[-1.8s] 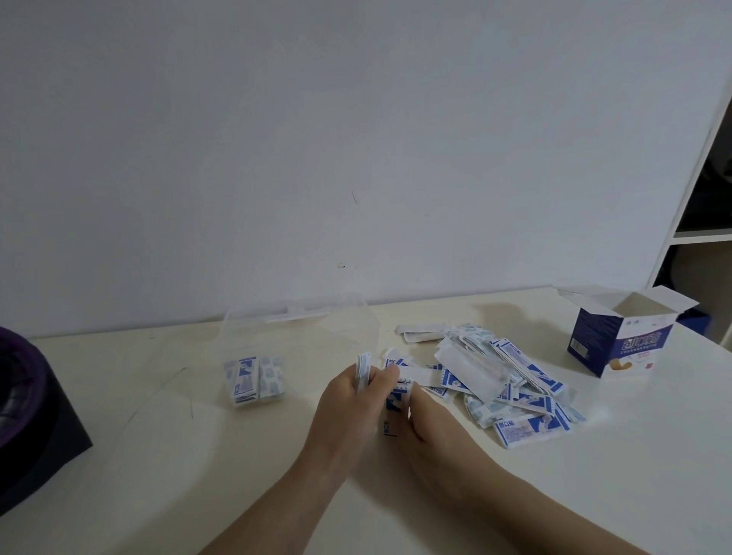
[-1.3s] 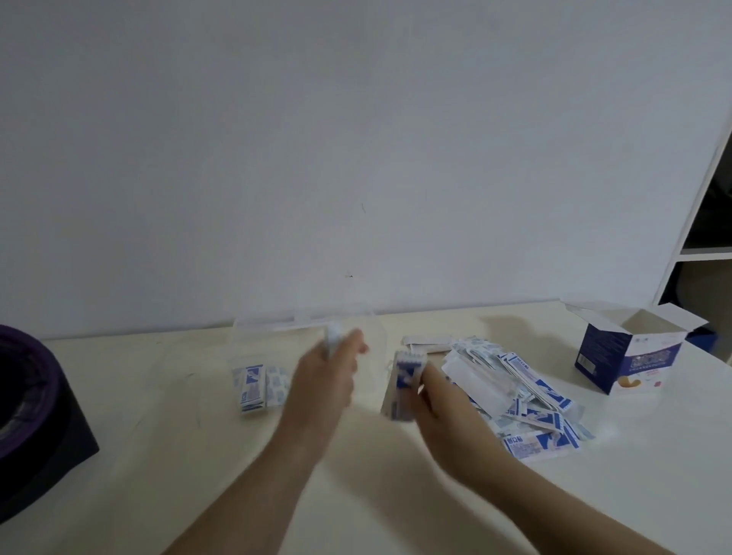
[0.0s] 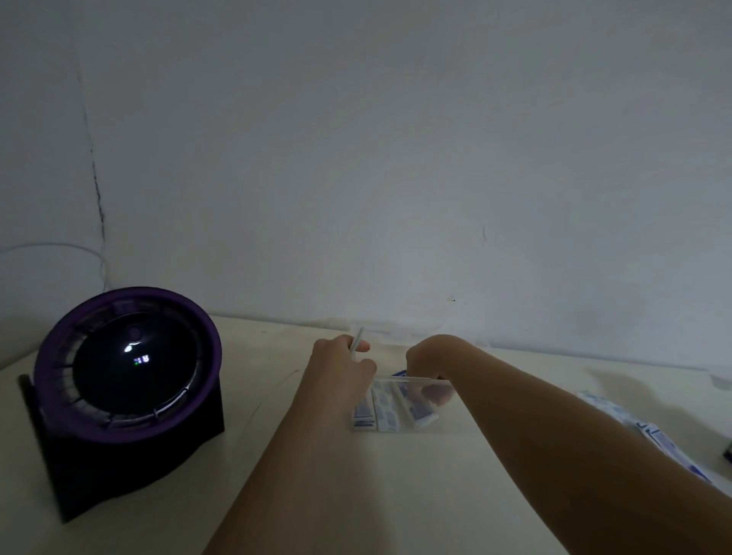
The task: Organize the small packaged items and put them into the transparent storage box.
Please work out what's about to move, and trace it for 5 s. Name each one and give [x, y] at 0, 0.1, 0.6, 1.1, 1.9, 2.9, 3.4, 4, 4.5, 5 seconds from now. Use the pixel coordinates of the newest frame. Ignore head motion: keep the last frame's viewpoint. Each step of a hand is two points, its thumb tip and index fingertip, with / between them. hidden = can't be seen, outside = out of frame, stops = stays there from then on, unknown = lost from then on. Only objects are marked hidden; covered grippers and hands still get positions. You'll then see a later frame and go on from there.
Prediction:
stack of pale patterned bandages: [357, 341] [357, 341] [347, 328] [488, 368] [486, 419] [490, 449] [479, 447] [528, 479] [560, 493] [462, 437]
blue-and-white bandage: hidden hidden hidden hidden [590, 398] [611, 458] [615, 531] stops
pale patterned bandage: hidden hidden hidden hidden hidden hidden [596, 458] [627, 438] [561, 480] hidden
left hand: [365, 352]/[365, 335] [364, 352]/[364, 335] [357, 337]/[357, 323] [503, 374]/[517, 367] [528, 436]/[527, 442] [500, 433]/[527, 444] [493, 418]/[515, 419] [559, 448]/[571, 467] [599, 449]/[608, 466] [482, 411]/[495, 410]
right hand: [415, 394]/[423, 396] [411, 389]/[417, 391] [464, 317]/[449, 310] [561, 456]/[541, 423] [535, 439]/[549, 449] [536, 445]/[549, 473] [604, 488]/[599, 450] [628, 440]/[594, 439] [560, 465]/[538, 461] [614, 447]/[603, 425]

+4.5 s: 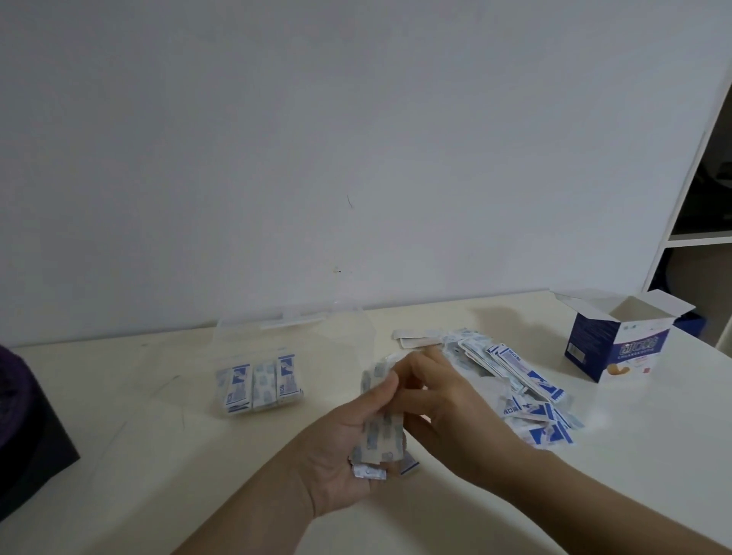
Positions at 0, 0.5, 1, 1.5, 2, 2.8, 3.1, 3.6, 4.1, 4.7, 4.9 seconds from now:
stack of pale patterned bandages: [375, 426] [322, 399] [324, 399] [323, 399] [322, 396] [321, 393] [344, 404] [348, 405] [379, 402] [358, 344] [342, 334]
pale patterned bandage: hidden hidden hidden hidden [419, 340] [415, 345] [379, 374] hidden hidden hidden hidden
left hand: [405, 379]/[416, 391] [341, 370]/[351, 367] [343, 376]/[354, 366] [344, 374]/[351, 365] [342, 372]/[350, 363] [342, 372]/[350, 363] [353, 352]/[376, 370] [372, 377]/[383, 373] [395, 406]/[418, 392] [391, 373]/[395, 333] [367, 383]/[370, 318]
right hand: [392, 401]/[373, 403] [461, 372]/[456, 355] [465, 368]/[460, 364] [431, 382]/[434, 349] [424, 340]/[428, 346] [401, 340]/[408, 344] [386, 377]/[375, 374] [354, 481]/[348, 338] [354, 470]/[344, 366] [367, 353]/[350, 303] [326, 343]/[318, 347]

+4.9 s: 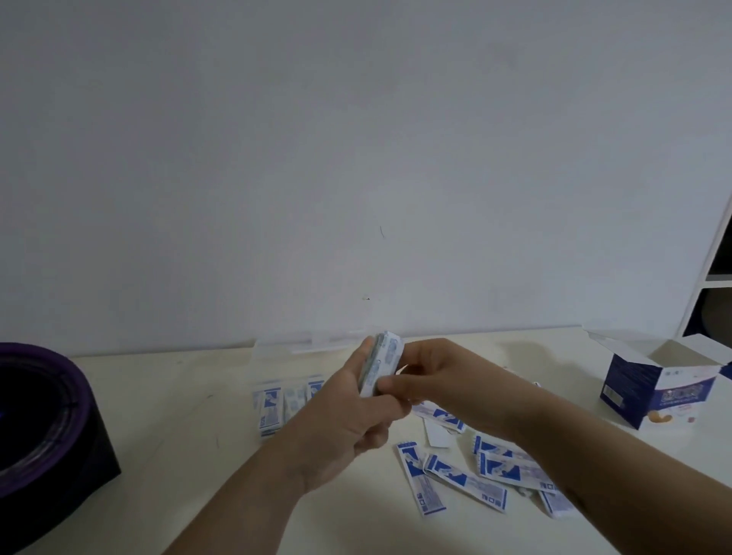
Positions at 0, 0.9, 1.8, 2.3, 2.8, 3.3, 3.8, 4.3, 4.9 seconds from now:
stack of pale patterned bandages: [381, 365] [330, 299] [357, 401] [344, 405] [339, 401] stops
blue-and-white bandage: [420, 478] [420, 478] [420, 478] [420, 478] [420, 478] [420, 478] [417, 481] [393, 470] [391, 437]
blue-and-white bandage: [465, 483] [465, 483] [465, 483] [465, 483] [465, 483] [467, 483] [464, 451] [470, 488] [445, 441]
left hand: [408, 418]/[407, 351] [278, 337]/[277, 305] [275, 375]/[282, 357] [276, 374]/[282, 356] [279, 379]/[285, 360] [402, 405]/[405, 381] [437, 490]/[418, 421] [400, 477]/[390, 408] [385, 440]/[403, 421]
right hand: [369, 375]/[359, 378] [325, 288]/[339, 307] [350, 387]/[355, 388] [343, 393]/[346, 399] [414, 418]/[410, 409] [455, 483]/[477, 481] [458, 442]/[456, 440] [461, 485]/[444, 454] [437, 437]/[448, 442]

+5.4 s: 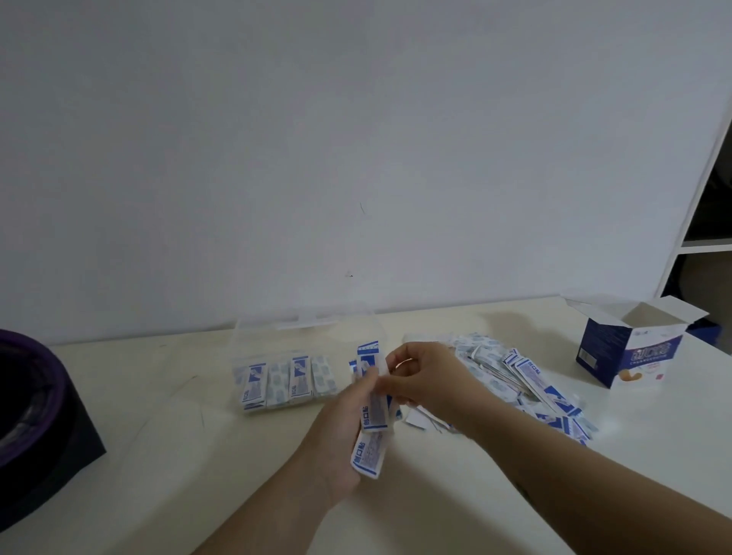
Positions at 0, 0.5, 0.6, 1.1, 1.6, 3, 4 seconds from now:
bunch of blue-and-white bandages: [371, 412] [346, 395] [337, 387] [358, 398] [355, 406] [374, 406] [369, 394]
left hand: [378, 367]/[402, 373] [336, 358]/[351, 341] [333, 357]/[340, 338] [368, 370]/[386, 367] [372, 385]/[380, 375] [403, 387]/[411, 374] [406, 371]/[407, 379]
right hand: [370, 380]/[381, 376] [356, 441]/[370, 430] [375, 442]/[384, 436] [412, 391]/[419, 384] [483, 427]/[490, 412] [406, 382]/[391, 382] [392, 384]/[421, 391]

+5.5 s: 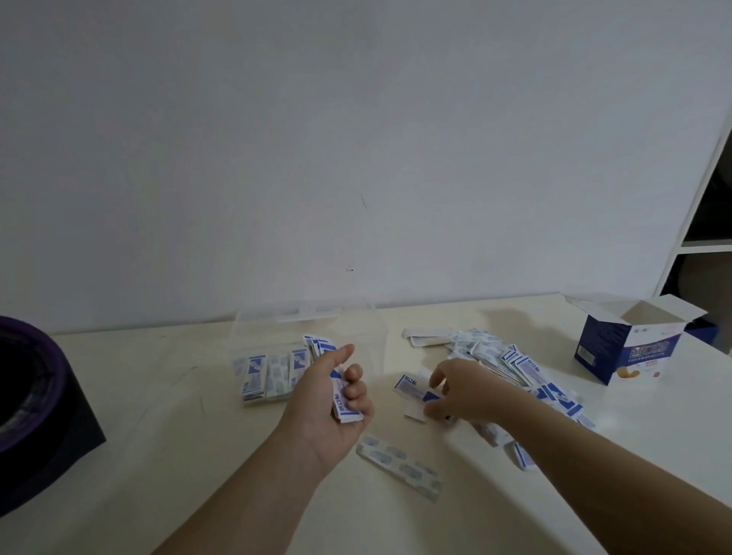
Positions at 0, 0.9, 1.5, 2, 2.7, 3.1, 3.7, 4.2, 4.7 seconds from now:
bunch of blue-and-white bandages: [334, 379] [340, 376] [336, 381] [377, 396] [358, 388] [327, 361] [320, 362] [317, 358] [328, 368]
blue-and-white bandage: [421, 394] [350, 395] hidden hidden hidden hidden hidden hidden hidden
pale patterned bandage: hidden [428, 396] [421, 372] [403, 386] [383, 381] [405, 448] [400, 470] stops
pale patterned bandage: hidden hidden hidden hidden hidden hidden [430, 414] [396, 450] [412, 457]
left hand: [354, 348]/[358, 350] [350, 349]/[364, 352] [357, 359]/[366, 358] [412, 359]/[423, 372] [395, 377]/[400, 372] [343, 339]/[350, 338] [340, 331]/[350, 333] [335, 331]/[347, 330] [349, 342]/[359, 343]
right hand: [422, 403]/[429, 378] [419, 362]/[426, 367] [420, 376]/[442, 384] [405, 355]/[410, 361] [382, 372]/[391, 380] [390, 423]/[386, 423] [427, 417]/[422, 398] [398, 451]/[392, 436] [514, 443]/[492, 415]

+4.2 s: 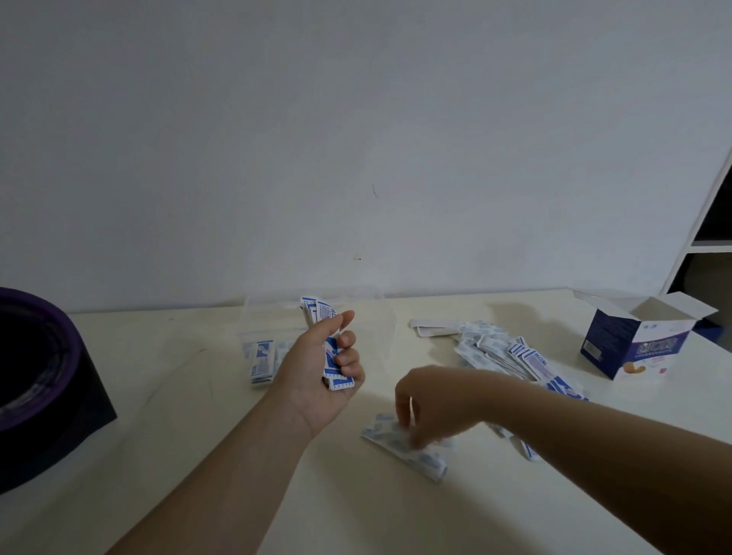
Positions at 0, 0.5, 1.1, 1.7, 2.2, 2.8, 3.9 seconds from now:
bunch of blue-and-white bandages: [327, 343] [338, 354] [338, 354] [370, 351] [344, 306] [349, 315] [398, 360]
pale patterned bandage: [413, 431] [430, 439] stops
pale patterned bandage: hidden [514, 417] [498, 371] [429, 383] [423, 411] [431, 439] [431, 439]
blue-and-white bandage: hidden hidden hidden hidden [381, 328] [417, 342] hidden
left hand: [345, 317]/[358, 317] [359, 329]/[369, 330] [359, 329]/[368, 329] [406, 367]/[396, 365] [380, 320]/[372, 328] [368, 333]/[379, 328] [425, 380]/[437, 374]
right hand: [405, 437]/[399, 423] [520, 434]/[498, 405] [486, 364]/[482, 352] [413, 374]/[416, 372] [403, 405]/[403, 395] [414, 342]/[410, 346] [382, 439]/[363, 338]

